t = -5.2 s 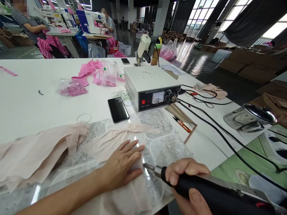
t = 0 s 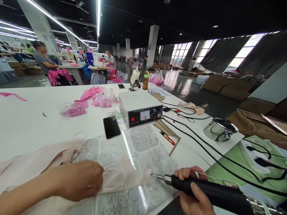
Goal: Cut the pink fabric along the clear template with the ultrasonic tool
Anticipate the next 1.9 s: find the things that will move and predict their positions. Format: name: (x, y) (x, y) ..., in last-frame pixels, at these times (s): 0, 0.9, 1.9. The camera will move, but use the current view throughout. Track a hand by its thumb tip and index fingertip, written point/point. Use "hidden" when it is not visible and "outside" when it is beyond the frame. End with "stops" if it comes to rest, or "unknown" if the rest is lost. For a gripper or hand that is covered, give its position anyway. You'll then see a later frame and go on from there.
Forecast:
black handheld ultrasonic cutting tool: (215, 194) (224, 195) (214, 182)
pale pink fabric piece: hidden (121, 175) (125, 165)
right hand: (195, 182)/(194, 171) (209, 185)/(205, 176) (201, 175)/(196, 168)

